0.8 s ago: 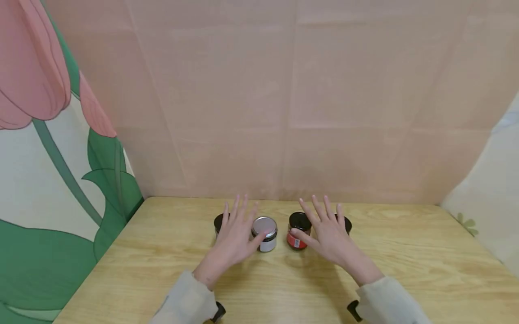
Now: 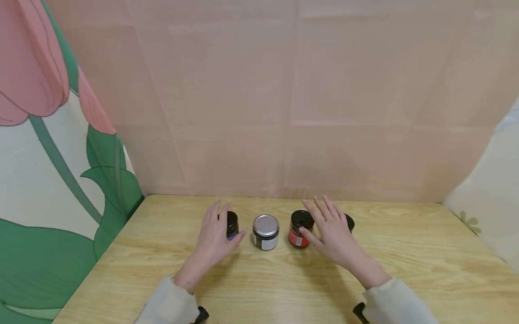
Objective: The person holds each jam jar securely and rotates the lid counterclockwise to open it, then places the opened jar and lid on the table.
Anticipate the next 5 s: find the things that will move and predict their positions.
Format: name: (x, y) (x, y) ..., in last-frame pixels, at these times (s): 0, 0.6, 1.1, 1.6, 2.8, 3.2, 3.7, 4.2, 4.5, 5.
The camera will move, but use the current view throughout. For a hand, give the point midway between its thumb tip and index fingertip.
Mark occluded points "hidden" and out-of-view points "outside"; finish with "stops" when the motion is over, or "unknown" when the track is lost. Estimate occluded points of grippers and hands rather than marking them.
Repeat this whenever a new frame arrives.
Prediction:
blue-label jam jar: (230, 230) (230, 230) (230, 234) (231, 233) (243, 234) (246, 238) (255, 243) (260, 246) stops
black lid with white inside: (228, 219) (228, 219) (227, 221) (228, 220) (242, 217) (247, 221) (256, 225) (262, 228) (266, 231) (269, 232)
left hand: (246, 217) (236, 228) (239, 234) (239, 232) (252, 232) (258, 237) (266, 240) (272, 243) (276, 246) (276, 248)
right hand: (312, 216) (312, 219) (312, 222) (309, 223) (306, 228) (305, 230) (299, 229) (288, 232) (281, 232) (276, 232)

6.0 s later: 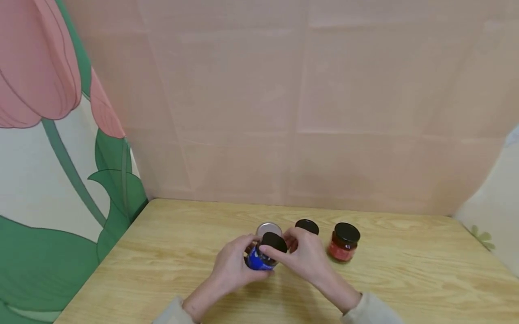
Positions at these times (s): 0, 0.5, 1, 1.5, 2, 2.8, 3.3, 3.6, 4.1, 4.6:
black lid with white inside: (274, 243) (280, 246) (283, 248) (283, 247) (281, 252) (283, 248) (283, 248) (282, 250) (282, 252) (287, 249)
left hand: (277, 258) (281, 261) (282, 263) (283, 262) (285, 265) (285, 266) (284, 267) (282, 266) (281, 265) (275, 258)
right hand: (281, 248) (286, 251) (289, 254) (290, 252) (287, 255) (288, 252) (290, 258) (288, 254) (290, 255) (293, 250)

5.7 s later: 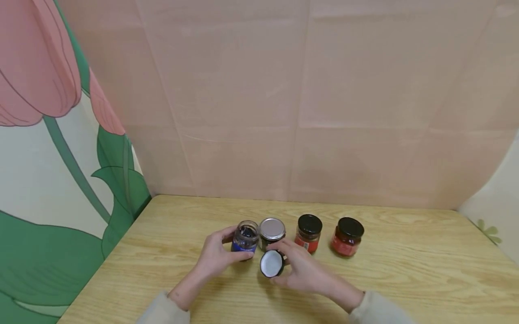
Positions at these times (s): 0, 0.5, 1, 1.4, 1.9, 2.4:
blue-label jam jar: (245, 241) (242, 237) (238, 234) stops
black lid with white inside: (272, 264) (262, 271) (251, 274) (246, 277) stops
left hand: (258, 240) (252, 237) (250, 234) stops
right hand: (278, 266) (268, 274) (259, 278) (254, 282) stops

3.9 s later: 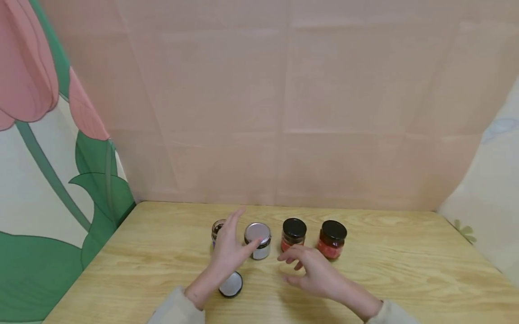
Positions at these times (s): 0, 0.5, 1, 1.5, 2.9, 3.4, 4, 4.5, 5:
white-label jam jar: (259, 247) (259, 247) (259, 247) (259, 244) (264, 261) (265, 262) (265, 262) (265, 262) (266, 269)
silver jar lid: (257, 234) (257, 234) (257, 234) (258, 233) (268, 246) (271, 247) (273, 246) (274, 245) (274, 251)
left hand: (264, 223) (270, 231) (266, 235) (268, 238) (278, 254) (278, 256) (282, 257) (284, 256) (282, 261)
right hand: (291, 269) (298, 269) (299, 270) (299, 269) (292, 247) (287, 247) (282, 247) (283, 247) (282, 253)

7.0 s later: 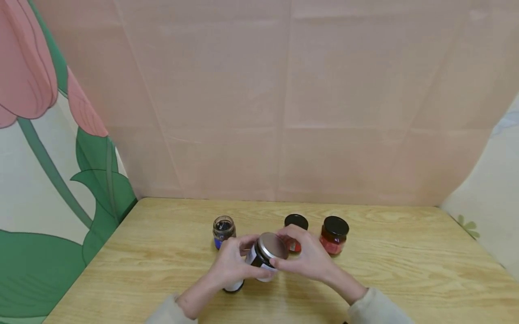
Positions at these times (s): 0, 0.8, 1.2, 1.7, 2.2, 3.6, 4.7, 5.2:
white-label jam jar: (264, 262) (264, 266) (266, 267) (265, 268) (263, 268) (258, 249) (259, 244) (258, 241)
silver jar lid: (273, 247) (272, 249) (274, 248) (274, 251) (272, 252) (288, 255) (281, 271) (275, 276)
left hand: (279, 256) (278, 259) (281, 260) (280, 261) (277, 261) (269, 243) (270, 239) (271, 237)
right hand: (282, 250) (281, 248) (281, 254) (279, 252) (276, 251) (292, 255) (287, 273) (281, 277)

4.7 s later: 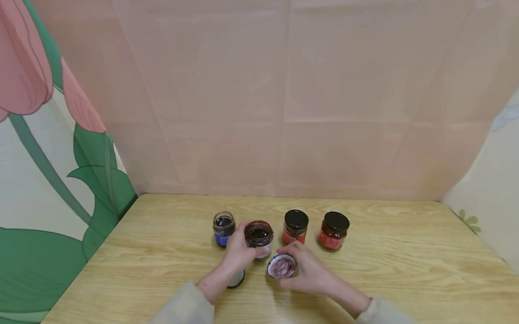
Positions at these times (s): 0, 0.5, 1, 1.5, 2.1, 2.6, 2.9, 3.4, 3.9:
silver jar lid: (281, 267) (276, 272) (270, 273) stops
left hand: (270, 236) (271, 233) (270, 232) (270, 230) (274, 219) (286, 217) (292, 217) (302, 220) (305, 225)
right hand: (287, 269) (281, 273) (277, 277) (277, 278) (295, 265) (315, 255) (322, 252) (328, 250) (331, 251)

